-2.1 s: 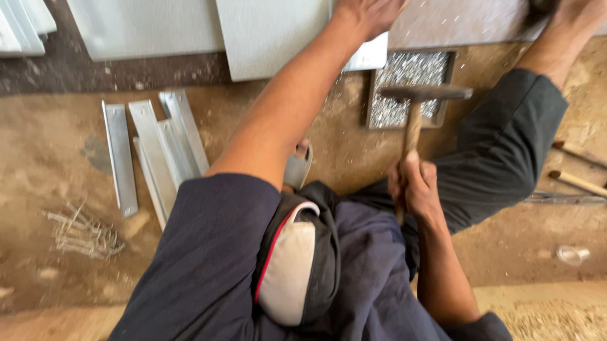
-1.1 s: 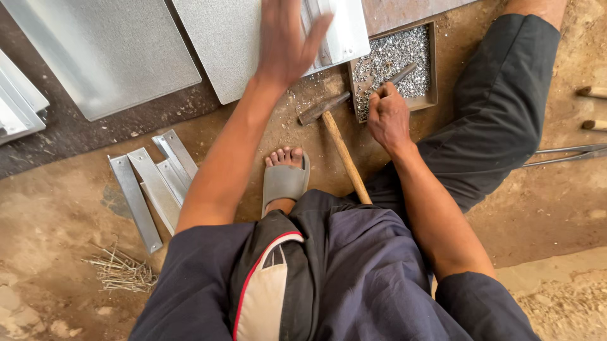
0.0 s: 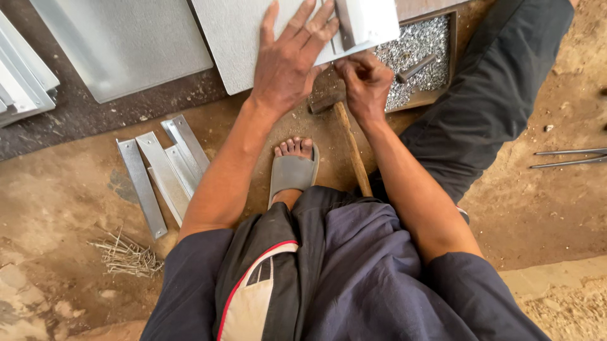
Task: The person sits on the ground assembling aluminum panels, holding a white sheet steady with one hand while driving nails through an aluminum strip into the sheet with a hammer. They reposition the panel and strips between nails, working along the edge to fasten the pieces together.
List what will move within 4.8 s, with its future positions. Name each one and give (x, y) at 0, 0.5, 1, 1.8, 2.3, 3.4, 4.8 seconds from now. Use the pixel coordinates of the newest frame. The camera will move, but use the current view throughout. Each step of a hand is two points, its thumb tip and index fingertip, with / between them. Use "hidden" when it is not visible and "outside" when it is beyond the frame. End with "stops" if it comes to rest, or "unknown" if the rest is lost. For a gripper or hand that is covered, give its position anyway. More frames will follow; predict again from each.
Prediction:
wooden-handled hammer: (348, 134) (348, 134) (348, 134) (366, 91) (364, 85) (444, 134) (350, 128)
square aluminum panel with attached rail: (289, 28) (288, 23) (287, 29) (268, 39) (265, 45) (275, 53) outside
left hand: (322, 60)/(338, 24) (322, 62)/(338, 23) (322, 60)/(338, 33) (315, 55)/(336, 26) (311, 46)/(337, 23) (309, 50)/(338, 24) (300, 81)/(282, 47)
right hand: (343, 63)/(340, 61) (350, 56)/(345, 53) (372, 47)/(364, 58) (376, 130)/(374, 148) (374, 121)/(379, 140) (388, 137)/(378, 144) (356, 148)/(366, 144)

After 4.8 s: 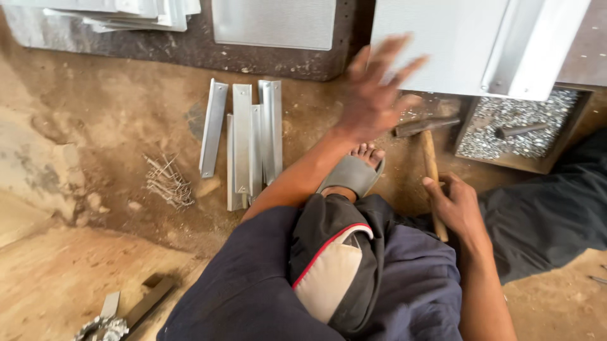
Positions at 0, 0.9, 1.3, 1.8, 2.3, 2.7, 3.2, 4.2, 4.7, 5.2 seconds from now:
square aluminum panel with attached rail: (474, 45) (474, 45) (474, 45) (474, 45) (474, 45) (474, 45) (474, 45) (474, 45) (474, 45) (535, 43)
aluminum channel strip: (271, 131) (375, 19) outside (474, 27) (460, 42) (464, 37) outside (466, 40) (456, 41) (458, 45)
left hand: (411, 97)/(418, 60) (355, 17)/outside outside outside (461, 14)/outside (467, 14)/outside (468, 3)/outside (467, 12)/outside (469, 18)/outside (460, 21)/(435, 14)
right hand: (426, 180)/(434, 180) (422, 163)/(428, 175) (448, 148)/(455, 141) (460, 77)/(468, 75) (447, 88)/(470, 56) (453, 87)/(468, 61) (454, 83)/(467, 52) (451, 86)/(466, 56) (451, 89)/(466, 59) (467, 95)/(459, 108)

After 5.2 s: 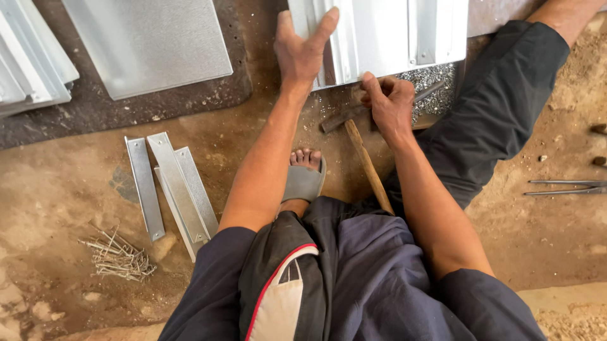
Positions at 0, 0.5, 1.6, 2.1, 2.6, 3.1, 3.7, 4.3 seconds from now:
square aluminum panel with attached rail: (381, 33) (379, 44) (379, 40) (386, 44) (383, 40) (382, 39) outside outside
aluminum channel strip: (340, 40) (336, 46) (337, 44) (333, 47) (337, 43) (339, 40) outside outside
left hand: (333, 18)/(313, 16) (330, 19)/(304, 3) (331, 12)/outside (328, 9)/outside (332, 11)/outside (328, 12)/(302, 1) (333, 2)/outside (331, 6)/(306, 2)
right hand: (368, 79)/(368, 91) (390, 119)/(390, 122) (360, 87)/(360, 84) (357, 73)/(352, 77) (389, 72)/(386, 84) (386, 74)/(383, 82) (358, 63)/(357, 61) (359, 67)/(357, 66)

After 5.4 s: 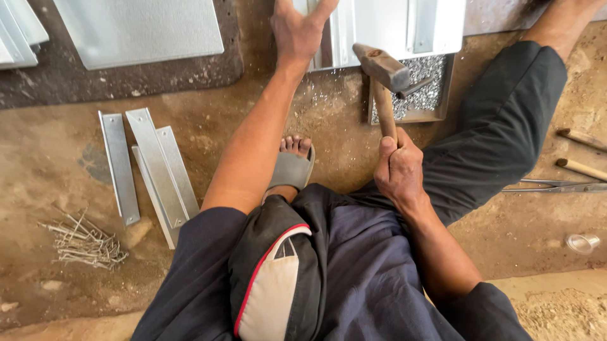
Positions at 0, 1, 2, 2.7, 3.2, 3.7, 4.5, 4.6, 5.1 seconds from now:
wooden-handled hammer: (383, 99) (402, 109) (351, 140) stops
square aluminum panel with attached rail: (382, 27) hidden (381, 25) (379, 12) (382, 21) (382, 20) (377, 31) stops
aluminum channel strip: (338, 32) hidden (340, 30) (338, 14) (340, 23) (340, 23) (342, 34) stops
right hand: (385, 129)/(385, 145) (386, 135)/(381, 143) (364, 131)/(373, 124) (391, 102)/(390, 103) (382, 102)/(382, 101) (369, 101)/(370, 98) (334, 74)/(334, 74) (334, 71)/(332, 72) (344, 71)/(342, 68)

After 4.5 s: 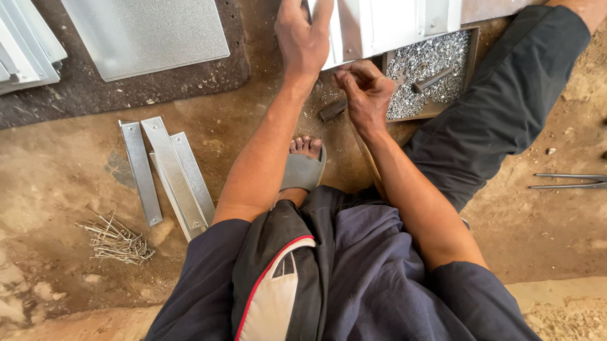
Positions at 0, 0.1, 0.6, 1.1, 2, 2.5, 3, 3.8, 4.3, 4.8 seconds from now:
wooden-handled hammer: (358, 140) (358, 140) (358, 140) (358, 140) (375, 97) (377, 90) (382, 85) (450, 106) (361, 135) (366, 139)
square aluminum panel with attached rail: (387, 23) (384, 24) (384, 26) (395, 28) (403, 15) (404, 4) (402, 7) (405, 5) (407, 14) (399, 25)
aluminum channel strip: (349, 28) (352, 29) (349, 29) (354, 32) (358, 21) (357, 11) (356, 17) (360, 19) (362, 22) (357, 28)
left hand: outside outside/(319, 4) outside (322, 4)/outside outside outside outside/(320, 4) outside/(322, 1) outside (329, 5)/outside
right hand: (342, 72)/(342, 71) (343, 68)/(340, 70) (353, 68)/(351, 65) (358, 112)/(373, 106) (379, 124)/(380, 139) (379, 126)/(378, 138) (395, 133)/(379, 156) (422, 153)/(397, 153) (380, 155)/(381, 184) (400, 81)/(405, 87)

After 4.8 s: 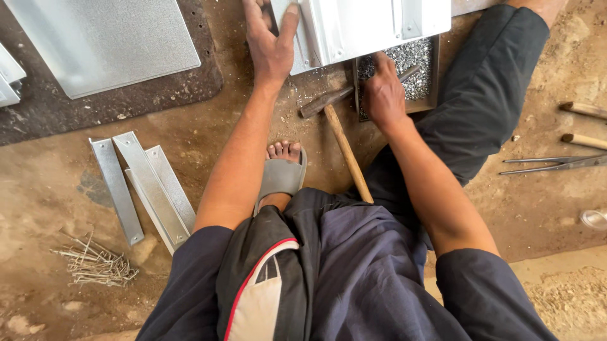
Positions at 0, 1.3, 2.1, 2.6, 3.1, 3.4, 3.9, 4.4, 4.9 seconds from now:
wooden-handled hammer: (341, 138) (341, 138) (366, 159) (370, 15) (362, 13) (360, 13) (377, 16) outside outside
square aluminum panel with attached rail: (362, 27) outside outside outside (348, 0) outside (357, 11) outside outside
aluminum channel strip: (322, 31) outside outside outside (309, 7) outside (314, 17) (312, 2) (314, 7)
left hand: (293, 11)/outside (334, 47)/(330, 28) (328, 61)/(329, 58) (328, 65)/(330, 59) outside outside outside outside outside
right hand: (370, 79)/(375, 85) (341, 65)/(342, 61) (379, 193)/(380, 184) (377, 70)/(380, 91) (370, 61)/(381, 88) (369, 64)/(376, 92) (376, 74)/(377, 90) (392, 75)/(380, 98) (462, 76)/(440, 113)

